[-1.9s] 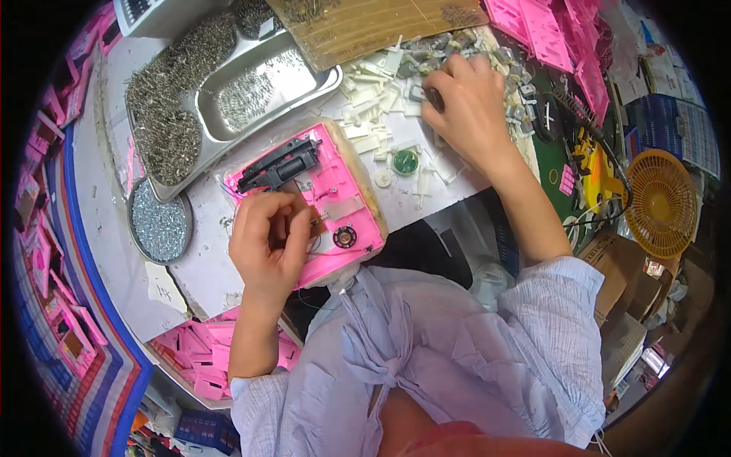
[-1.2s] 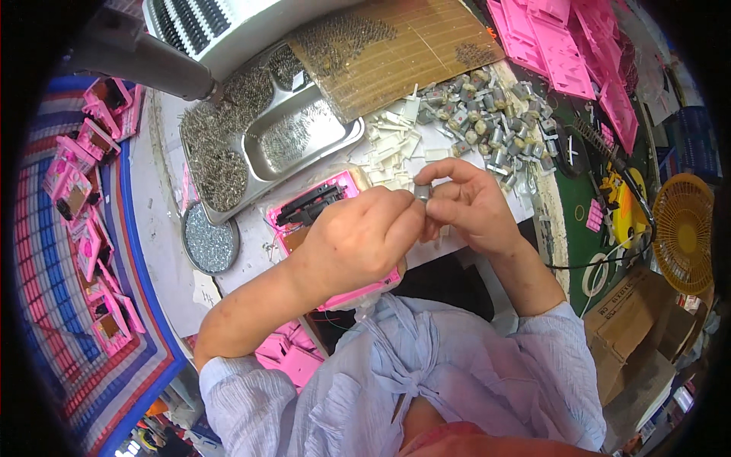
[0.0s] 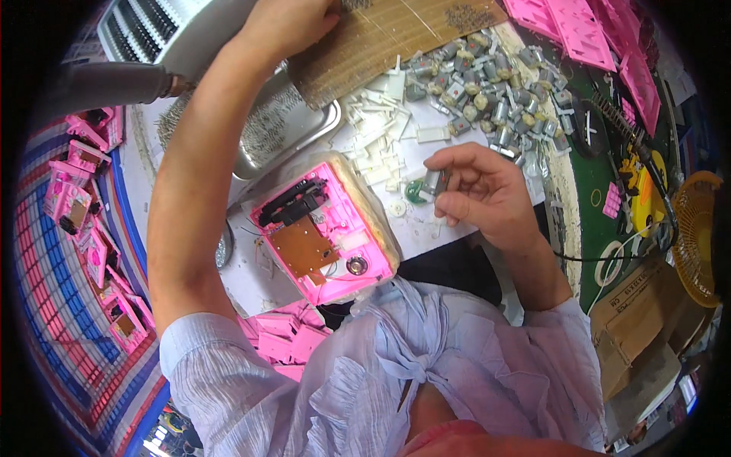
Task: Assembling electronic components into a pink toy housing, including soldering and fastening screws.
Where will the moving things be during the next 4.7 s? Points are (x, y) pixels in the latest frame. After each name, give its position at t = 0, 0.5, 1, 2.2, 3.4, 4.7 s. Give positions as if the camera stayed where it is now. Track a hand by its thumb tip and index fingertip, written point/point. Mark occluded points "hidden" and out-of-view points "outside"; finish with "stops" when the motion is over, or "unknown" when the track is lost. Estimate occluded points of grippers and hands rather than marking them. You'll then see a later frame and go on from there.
small gray electric motor: (434, 182) (457, 172) (425, 185) (347, 275) (357, 215) hidden
left hand: (324, 20)/(316, 15) outside (342, 263)/(345, 253) (348, 278)/(333, 275) (346, 262)/(343, 254) (316, 261)/(308, 251)
right hand: (436, 205)/(423, 163) (456, 192)/(449, 159) (436, 192)/(419, 174) (366, 280)/(344, 273) (370, 220)/(359, 199) (317, 234)/(298, 230)

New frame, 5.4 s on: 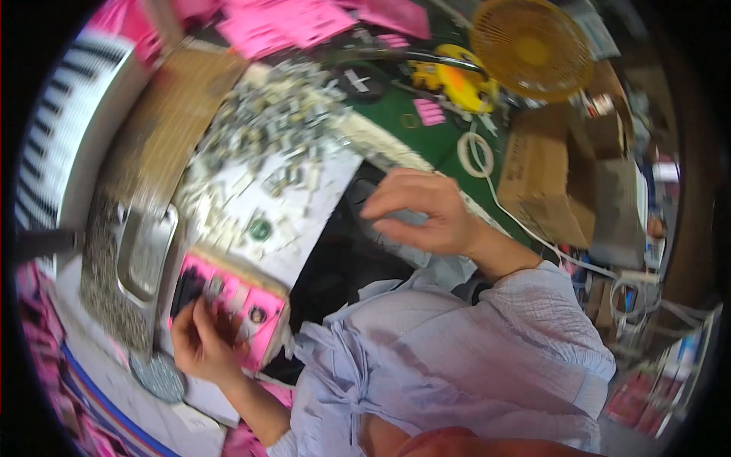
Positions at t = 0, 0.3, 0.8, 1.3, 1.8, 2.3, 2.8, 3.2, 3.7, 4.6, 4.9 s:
black smartphone: hidden hidden hidden (549, 158) (558, 158) (595, 151) (457, 147) (448, 141) (463, 148) stops
left hand: (195, 307)/(193, 304) (192, 307)/(192, 306) (199, 311)/(200, 312) (195, 309)/(198, 313) (195, 303)/(198, 305) (193, 308)/(195, 309) (195, 310)/(197, 313) (197, 315)/(197, 315) (213, 302)/(209, 299) (226, 301)/(222, 302) (220, 303)/(218, 300)
right hand: (383, 216)/(379, 205) (574, 143)/(580, 136) (547, 163)/(548, 145) (548, 176)/(552, 149) (554, 175)/(562, 148) (570, 147)/(567, 134) (458, 178)/(469, 137) (459, 166)/(460, 115) (351, 290)/(334, 270) (223, 293)/(212, 291) (221, 296)/(217, 290)

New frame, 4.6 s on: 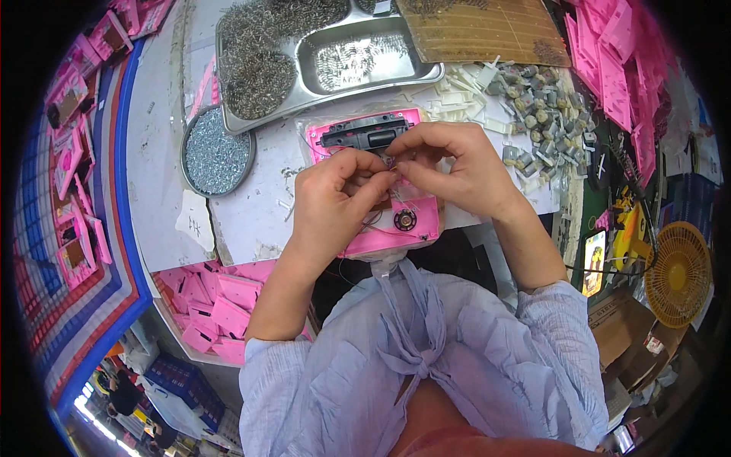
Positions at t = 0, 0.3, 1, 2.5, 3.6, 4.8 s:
black-handled soldering iron: (626, 174) (626, 174) (626, 174) (495, 207) (492, 215) (488, 217)
left hand: (388, 175)/(383, 171) (384, 171)/(381, 166) (372, 177)/(366, 170) (395, 171)/(394, 159) (395, 170)/(397, 156) (404, 181)/(403, 168)
right hand: (405, 169)/(394, 156) (397, 168)/(394, 159) (613, 194)/(628, 183) (477, 203)/(491, 182) (472, 213)/(486, 197) (472, 219)/(487, 199)

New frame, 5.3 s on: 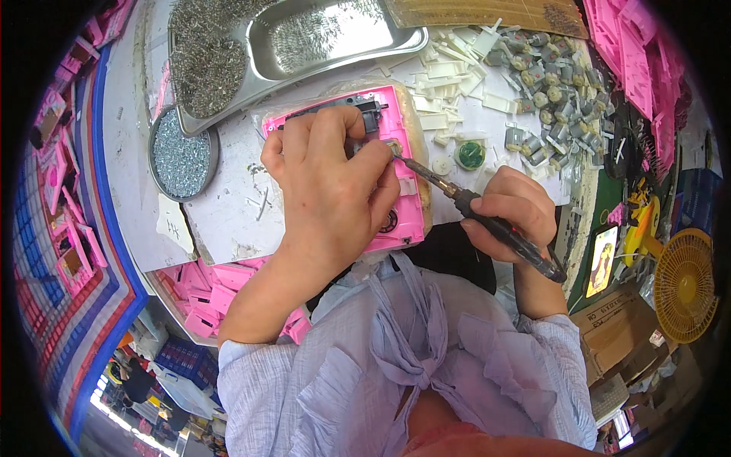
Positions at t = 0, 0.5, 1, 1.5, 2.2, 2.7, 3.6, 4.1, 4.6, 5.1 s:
black-handled soldering iron: (481, 214) (492, 215) (505, 215) (489, 194) (367, 89) (367, 95) (459, 171) (434, 203) stops
left hand: (383, 172)/(378, 161) (383, 172)/(380, 163) (348, 176)/(321, 133) (285, 174)/(276, 165) (323, 148)/(320, 133) (324, 146)/(326, 137) (337, 156)/(328, 153) stops
right hand: (459, 219)/(476, 202) (471, 219)/(490, 200) (483, 218)/(502, 199) (472, 201)/(494, 170) (330, 132)/(319, 45) (336, 137)/(325, 56) (422, 176)/(435, 134) (422, 207)/(420, 189) (420, 201)/(408, 195) (426, 205)/(422, 192)

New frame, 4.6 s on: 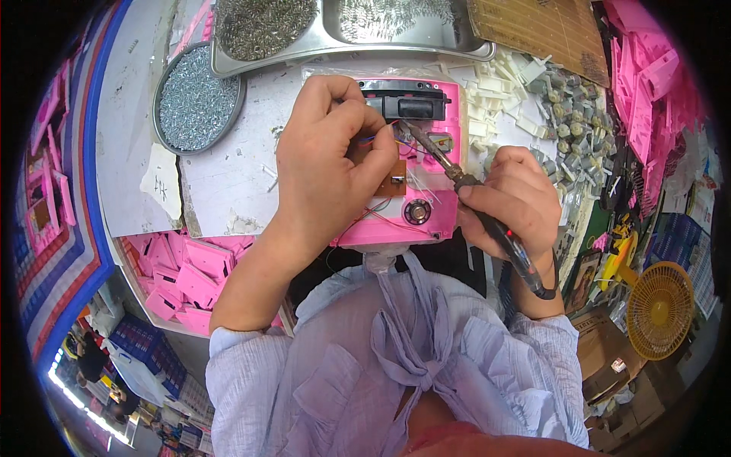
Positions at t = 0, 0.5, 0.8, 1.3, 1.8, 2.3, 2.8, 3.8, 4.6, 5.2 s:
black-handled soldering iron: (479, 202) (495, 201) (499, 199) (500, 193) (508, 184) (511, 185) (537, 204) (581, 223) (551, 212) (536, 244)
left hand: (382, 132)/(376, 129) (381, 133)/(374, 127) (381, 134)/(374, 127) (384, 131)/(376, 125) (385, 130)/(376, 126) (386, 131)/(377, 127) (386, 131)/(377, 126) (411, 187)/(418, 174) (407, 180)/(412, 167) (395, 198)/(408, 187)
right hand: (460, 198)/(463, 188) (469, 202)/(481, 188) (469, 203)/(480, 184) (460, 197)/(468, 179) (459, 194)/(466, 177) (460, 193)/(470, 175) (473, 206)/(492, 187) (503, 209)/(532, 183) (467, 201)/(498, 162) (488, 244)/(491, 227)

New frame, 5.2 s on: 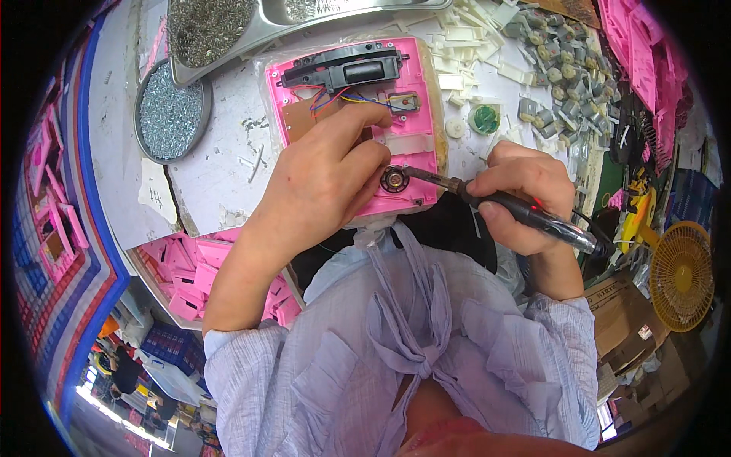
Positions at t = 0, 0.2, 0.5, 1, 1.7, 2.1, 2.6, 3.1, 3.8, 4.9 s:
black-handled soldering iron: (497, 202) (489, 204) (483, 200) (509, 209) (494, 207) (493, 208) (669, 228) (666, 178) (667, 163) hidden
left hand: (373, 170)/(381, 156) (372, 172)/(384, 156) (370, 172)/(386, 155) (371, 174)/(382, 155) (375, 174)/(386, 160) (378, 176)/(387, 161) (365, 170)/(369, 159) (357, 171)/(370, 152) (353, 186)/(374, 157) (391, 89)/(415, 65)
right hand: (479, 208)/(477, 189) (476, 207)/(472, 190) (474, 205)/(468, 187) (494, 212)/(493, 191) (479, 212)/(475, 192) (477, 210)/(473, 186) (659, 226)/(661, 222) (670, 175)/(664, 179) (412, 106)/(437, 103) (630, 74)/(636, 56)

